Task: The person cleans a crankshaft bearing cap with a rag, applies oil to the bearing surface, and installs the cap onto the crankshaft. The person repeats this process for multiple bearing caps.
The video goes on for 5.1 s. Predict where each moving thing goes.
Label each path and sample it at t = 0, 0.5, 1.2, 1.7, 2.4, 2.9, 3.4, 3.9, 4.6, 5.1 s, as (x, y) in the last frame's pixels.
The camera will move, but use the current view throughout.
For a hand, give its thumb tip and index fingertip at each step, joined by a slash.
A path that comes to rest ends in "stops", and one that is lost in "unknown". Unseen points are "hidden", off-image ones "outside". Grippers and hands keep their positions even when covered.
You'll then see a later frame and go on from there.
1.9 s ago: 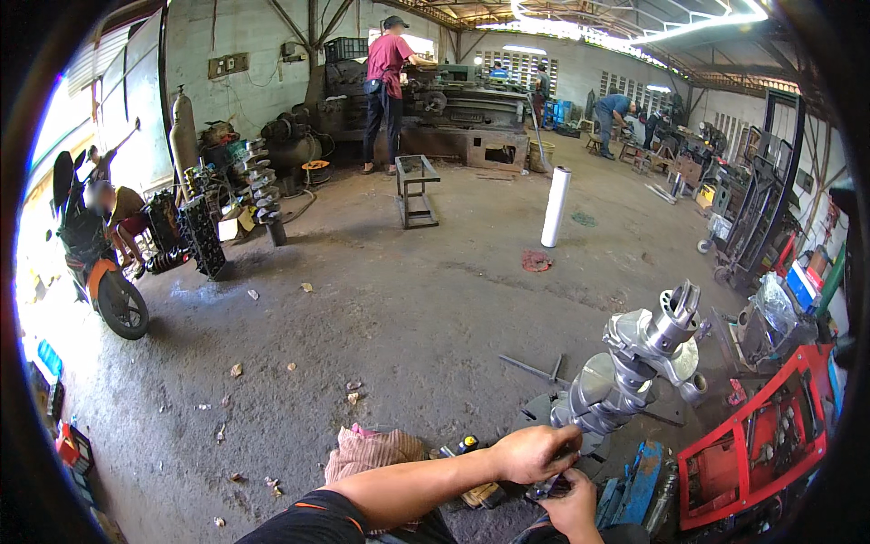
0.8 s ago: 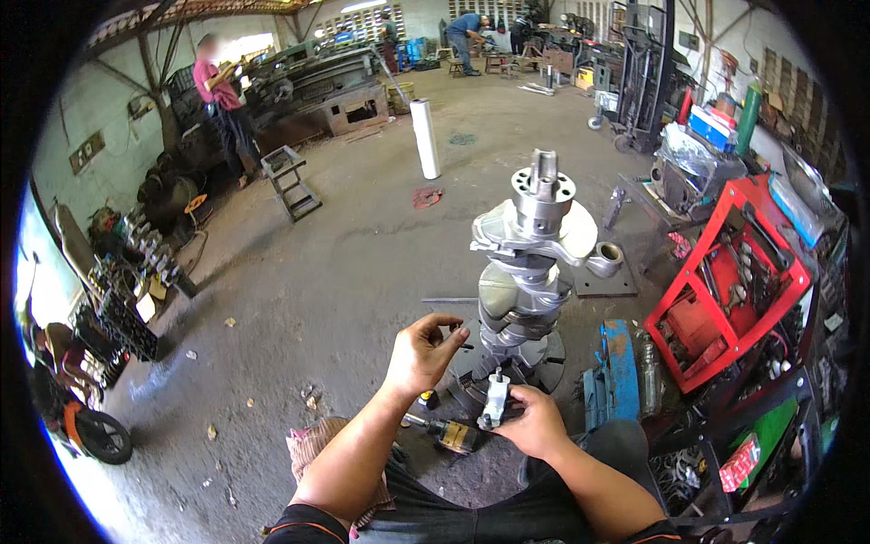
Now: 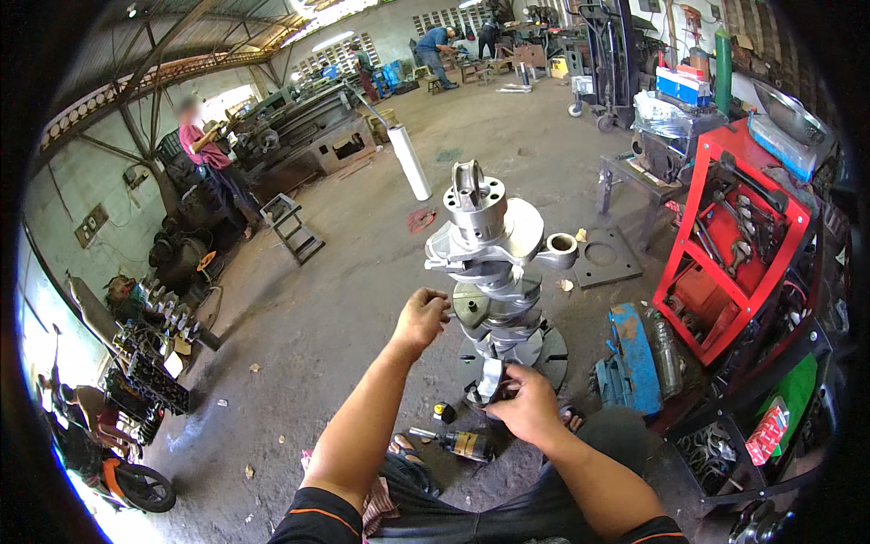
steel connecting rod: (489, 381) (500, 379) (515, 382) (527, 404) (491, 392) (487, 375) (476, 378) (481, 380) (487, 381) (492, 375)
dark oil bottle with yellow nozzle: (444, 413) (444, 413) (444, 413) (447, 415) (367, 326) (387, 330) (421, 347) (429, 341) (435, 348) (476, 259)
left hand: (447, 300)/(446, 298) (465, 302)/(464, 291) (432, 368)/(421, 369) (445, 427)/(436, 424) (366, 325)/(350, 332) (384, 347)/(377, 318) (408, 368)/(431, 345) (418, 368)/(442, 348) (423, 370)/(445, 347) (476, 279)/(451, 230)
right hand: (481, 406)/(489, 376) (489, 403)/(496, 376) (503, 409)/(512, 375) (515, 420)/(523, 389) (483, 414)/(493, 376) (477, 406)/(491, 368) (467, 407)/(479, 371) (470, 407)/(481, 372) (474, 410)/(488, 368) (479, 406)/(490, 374)

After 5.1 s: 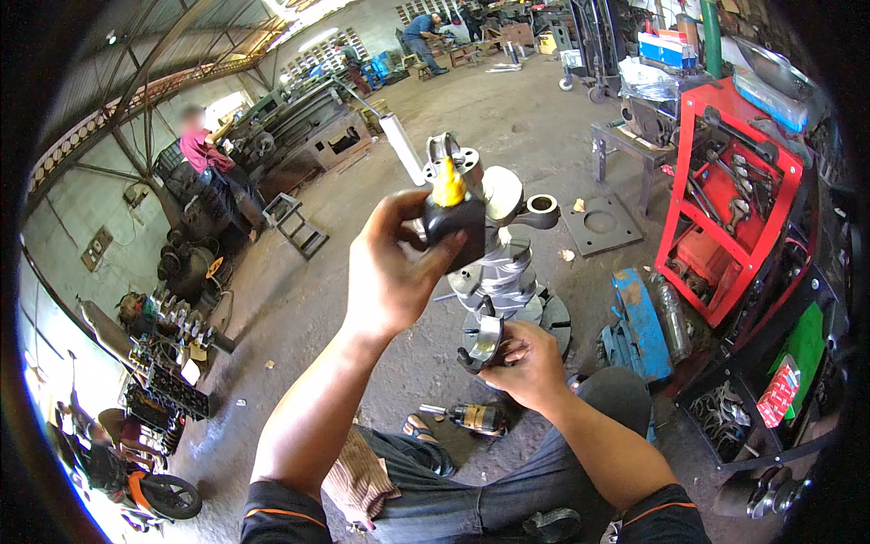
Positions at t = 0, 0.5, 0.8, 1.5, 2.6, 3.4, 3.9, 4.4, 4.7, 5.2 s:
steel connecting rod: (488, 340) (513, 337) (518, 337) (524, 353) (598, 318) (569, 311) (552, 310) (572, 303) (564, 302) (552, 309)
dark oil bottle with yellow nozzle: (454, 223) (490, 170) stops
left hand: (456, 242)/(428, 198) (496, 180)/(462, 140) (474, 214)/(454, 175) (518, 415)/(502, 315) (428, 334)/(374, 269) (404, 300)/(370, 270) (398, 284)/(369, 265) (402, 282)/(372, 265) (397, 284)/(370, 268) (397, 287)/(369, 273)
right hand: (477, 371)/(486, 339) (499, 364)/(508, 333) (505, 364)/(512, 330) (521, 385)/(521, 341) (611, 356)/(609, 337) (596, 322)/(596, 303) (565, 314)/(566, 293) (584, 319)/(595, 309) (577, 313)/(588, 299) (562, 327)/(574, 298)

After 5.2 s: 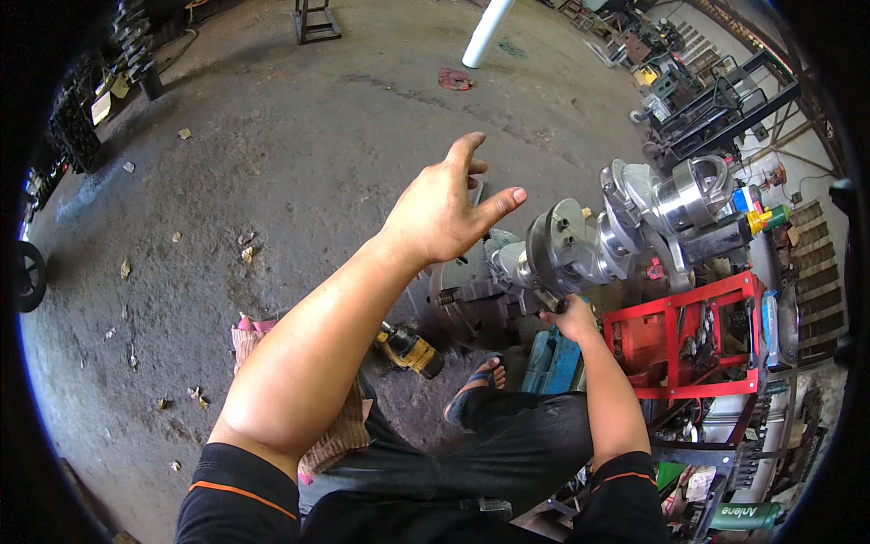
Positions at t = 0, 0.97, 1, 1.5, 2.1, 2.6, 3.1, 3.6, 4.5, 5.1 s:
curved steel bearing cap: (708, 181) (708, 181) (708, 181) (708, 181) (708, 181) (699, 179) (735, 137) (566, 329) (538, 402) (494, 450)
pinkish striped rag: (329, 430) (329, 430) (329, 430) (329, 430) (329, 430) (329, 430) (329, 430) (329, 430) (324, 407) (654, 451)
left hand: (520, 201)/(472, 139) (539, 221)/(498, 154) (540, 222)/(499, 155) (522, 217)/(487, 154) (526, 229)/(497, 170) (525, 225)/(499, 175) (507, 229)/(482, 189) (493, 229)/(477, 196) (282, 395)/(267, 362) (537, 435)/(531, 365)
right hand: (540, 319)/(561, 300) (537, 330)/(562, 313) (540, 326)/(565, 310) (541, 311)/(575, 285) (742, 300)/(763, 246) (712, 220)/(690, 142) (728, 187)/(717, 96) (597, 354)/(566, 285) (485, 464)/(562, 360) (465, 484)/(511, 401)

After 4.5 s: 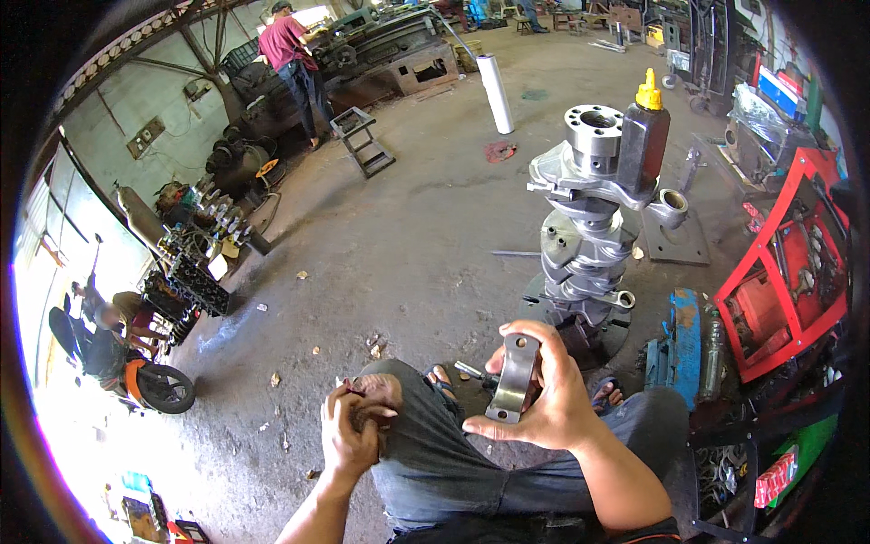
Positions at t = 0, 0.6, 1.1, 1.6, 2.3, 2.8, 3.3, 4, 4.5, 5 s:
curved steel bearing cap: (515, 378) (495, 430) (507, 427) (499, 437) (519, 415) (541, 371) (541, 386) (536, 394) (520, 423) (521, 421)
pinkish striped rag: (372, 401) (486, 364) (440, 362) (477, 370) (467, 362) (517, 439) (468, 422) (490, 413) (480, 506) (483, 387)
left hand: (371, 417)/(357, 393) (497, 400)/(471, 340) (454, 374)/(433, 340) (485, 408)/(458, 352) (471, 384)/(439, 341) (482, 461)/(527, 438) (460, 442)/(473, 411) (481, 431)/(499, 384) (462, 490)/(508, 438) (433, 444)/(468, 379)
right hand: (469, 433)/(504, 332) (465, 457)/(478, 376) (470, 467)/(484, 383) (465, 467)/(476, 389) (479, 458)/(497, 369) (495, 444)/(521, 344) (505, 467)/(521, 347) (490, 469)/(516, 341) (499, 497)/(482, 379) (489, 490)/(494, 368)

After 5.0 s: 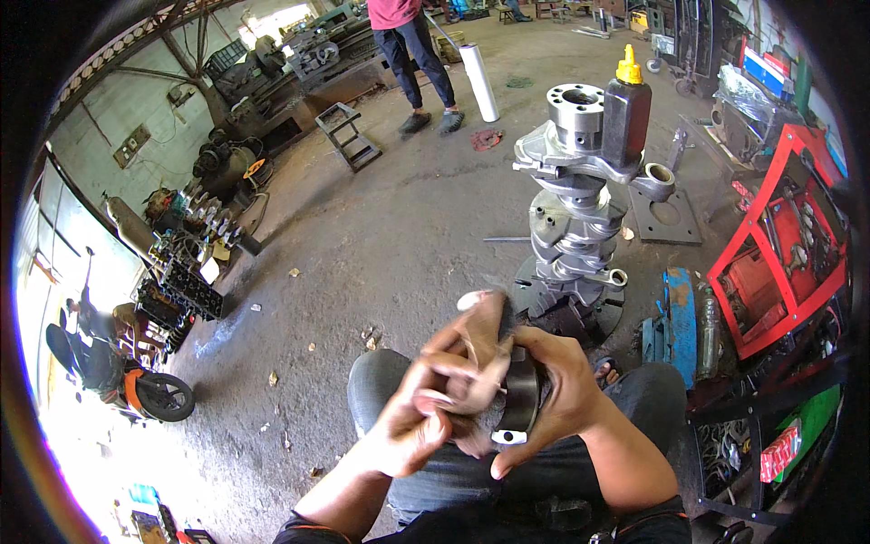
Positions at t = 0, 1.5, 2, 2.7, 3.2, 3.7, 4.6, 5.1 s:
curved steel bearing cap: (519, 398) (497, 401) (531, 372) (518, 406) (545, 410) (501, 407) (516, 409) (515, 431)
pinkish striped rag: (478, 360) (489, 352) (402, 316) (443, 444) (434, 471) (436, 485) stops
left hand: (432, 424)/(463, 358) (509, 371)/(492, 330) (359, 323)/(353, 298) (417, 432)/(435, 401) (421, 503)/(425, 444) (528, 413)/(498, 313) (518, 379)/(436, 276) (539, 450)/(497, 324)
right hand: (492, 471)/(489, 345) (451, 439)/(479, 348) (484, 446)/(502, 333) (492, 477)/(484, 363) (513, 499)/(514, 351) (474, 484)/(469, 365) (478, 480)/(480, 362) (487, 487)/(475, 385)

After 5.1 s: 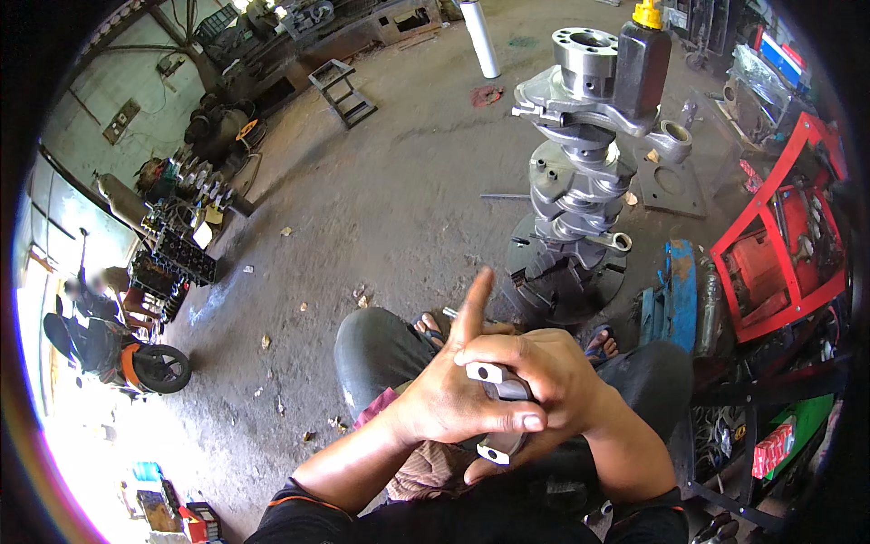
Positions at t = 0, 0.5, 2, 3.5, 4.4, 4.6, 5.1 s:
curved steel bearing cap: (507, 409) (513, 424) (486, 403) (533, 407) (542, 360) (537, 369) (534, 381)
left hand: (533, 431)/(491, 285) (508, 431)/(487, 281) (408, 470)/(405, 299) outside/(537, 429) (494, 431)/(517, 347) (504, 412)/(537, 339) (516, 462)/(552, 356)
right hand: (475, 469)/(463, 356) (491, 495)/(470, 366) (452, 442)/(460, 342) (521, 508)/(477, 346) (531, 482)/(494, 308) (531, 489)/(488, 315) (520, 502)/(487, 325)

